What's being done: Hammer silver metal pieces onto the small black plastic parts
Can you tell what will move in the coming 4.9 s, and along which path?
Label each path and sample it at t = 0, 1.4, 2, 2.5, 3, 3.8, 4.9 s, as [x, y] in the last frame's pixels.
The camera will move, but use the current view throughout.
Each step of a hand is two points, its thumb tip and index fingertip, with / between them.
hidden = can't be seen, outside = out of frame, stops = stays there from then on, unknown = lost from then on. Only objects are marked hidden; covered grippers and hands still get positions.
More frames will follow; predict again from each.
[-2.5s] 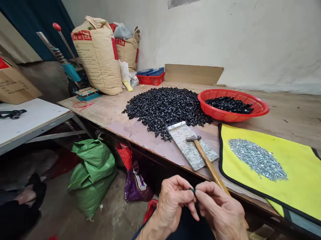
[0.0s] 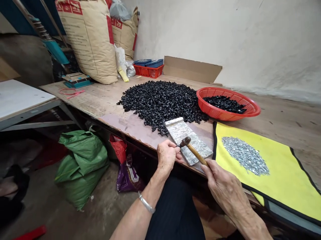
wooden-handled hammer: [202, 159] [218, 154] [214, 153] [205, 157] [211, 167] stops
small black plastic part: [179, 147] [179, 148] [179, 149] [177, 150] [175, 173] [173, 181] [183, 204]
left hand: [180, 148]/[176, 147] [181, 149]/[177, 147] [180, 148]/[177, 148] [179, 149]/[175, 151] [172, 171]/[169, 176] [169, 184]/[174, 188] [182, 206]/[182, 200]
right hand: [204, 165]/[203, 166] [212, 165]/[212, 152] [209, 165]/[210, 152] [204, 157]/[202, 158] [188, 176]/[185, 169] [175, 187]/[173, 176] [192, 210]/[190, 211]

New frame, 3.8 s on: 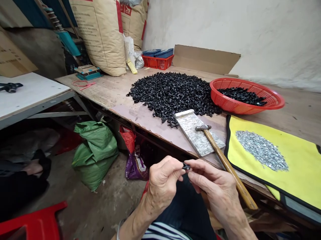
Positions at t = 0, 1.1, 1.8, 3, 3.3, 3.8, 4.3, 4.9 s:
small black plastic part: [186, 167] [194, 189] [234, 115] hidden hidden hidden hidden hidden
small black plastic part: hidden hidden hidden hidden hidden [171, 124] [182, 133] [208, 157]
left hand: [182, 170]/[187, 173] [194, 191]/[194, 186] [177, 200]/[179, 196] [159, 122]/[161, 120] [168, 126]/[171, 122] [171, 126]/[172, 124] [171, 117]/[165, 116] [211, 159]/[205, 154]
right hand: [188, 173]/[185, 164] [204, 196]/[202, 196] [240, 116]/[239, 125] unknown

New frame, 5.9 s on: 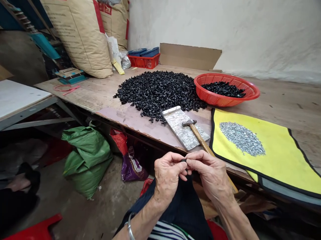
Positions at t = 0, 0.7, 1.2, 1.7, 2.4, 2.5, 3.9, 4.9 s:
wooden-handled hammer: [204, 145] [204, 145] [200, 136] [209, 151] [190, 138] [194, 136] [191, 140] [191, 140]
small black plastic part: [184, 160] [188, 155] [177, 134] [177, 133] [174, 133] [175, 133] [170, 131] [174, 132]
left hand: [189, 162]/[187, 161] [191, 156]/[188, 155] [180, 135]/[176, 134] [177, 134]/[175, 133] [177, 135]/[175, 134] [177, 135]/[175, 134] [173, 129]/[170, 132] [174, 133]/[172, 133]
right hand: [187, 159]/[188, 159] [190, 153]/[192, 156] [202, 141]/[206, 143] [201, 147]/[204, 152] [200, 148]/[200, 142] [200, 147]/[200, 141] [181, 126]/[181, 129] [177, 130]/[178, 133]

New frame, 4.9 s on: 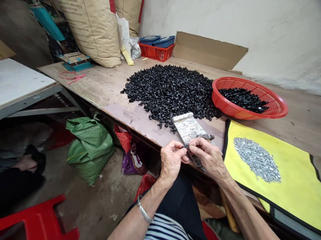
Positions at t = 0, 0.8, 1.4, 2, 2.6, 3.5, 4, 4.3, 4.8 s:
wooden-handled hammer: [219, 180] [219, 180] [219, 180] [225, 182] [224, 168] [206, 167] [216, 166] [214, 166] [219, 172]
small black plastic part: [187, 147] [188, 149] [192, 155] [186, 147] stops
left hand: [187, 149]/[184, 148] [189, 150]/[188, 151] [192, 155]/[190, 155] [188, 147]/[185, 146] [187, 147]/[185, 147] [188, 149]/[185, 147] stops
right hand: [191, 145]/[191, 148] [189, 147]/[191, 147] [193, 153]/[196, 154] [212, 172]/[216, 174] [217, 173]/[217, 163] [213, 173]/[212, 159] [214, 175]/[215, 160] [215, 176]/[215, 161] [213, 163]/[211, 156]

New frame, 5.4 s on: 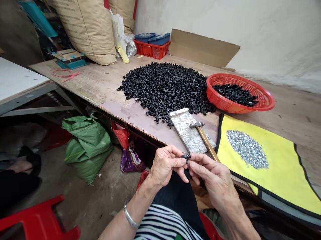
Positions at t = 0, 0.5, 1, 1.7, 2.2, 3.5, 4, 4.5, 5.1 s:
small black plastic part: [187, 157] [185, 157] [187, 157] [201, 159] hidden hidden hidden hidden hidden
small black plastic part: hidden hidden hidden hidden hidden [172, 136] [187, 148] [190, 154] [191, 157]
left hand: [187, 160]/[182, 159] [185, 158]/[181, 157] [189, 159]/[183, 159] [183, 175]/[181, 167] [165, 164]/[163, 163] [173, 136]/[171, 135] [191, 149]/[184, 146] [193, 155]/[188, 152] [193, 158]/[189, 157]
right hand: [191, 160]/[187, 158] [191, 162]/[186, 157] [192, 160]/[187, 158] [208, 156]/[209, 158] [216, 134]/[217, 137] [242, 145]/[240, 150] [242, 149]/[241, 150] [196, 154]/[196, 157] [194, 157]/[196, 161]

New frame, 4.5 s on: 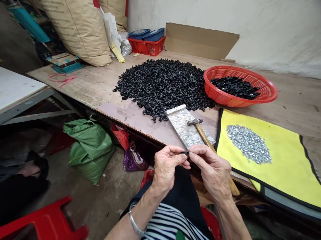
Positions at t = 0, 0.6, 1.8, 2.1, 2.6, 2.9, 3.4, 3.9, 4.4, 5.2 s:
wooden-handled hammer: [208, 145] [208, 145] [208, 145] [208, 145] [212, 164] [211, 154] [203, 153] [206, 155] [206, 162] [209, 160]
small black plastic part: [186, 153] [187, 156] [184, 159] [182, 151] [180, 138] [179, 137] [179, 137] [183, 143] [190, 151] [179, 141]
left hand: [189, 154]/[184, 151] [189, 157]/[185, 156] [185, 159]/[182, 161] [184, 149]/[181, 151] [181, 138]/[178, 137] [180, 138]/[179, 137] [180, 138]/[178, 138] [184, 145]/[183, 145] [190, 153]/[190, 155] [182, 142]/[179, 143]
right hand: [192, 153]/[192, 156] [190, 156]/[192, 160] [185, 159]/[188, 160] [195, 148]/[196, 149] [201, 154]/[205, 155] [205, 156]/[207, 160] [205, 159]/[203, 152] [204, 152]/[202, 152] [190, 150]/[193, 150] [202, 156]/[209, 158]

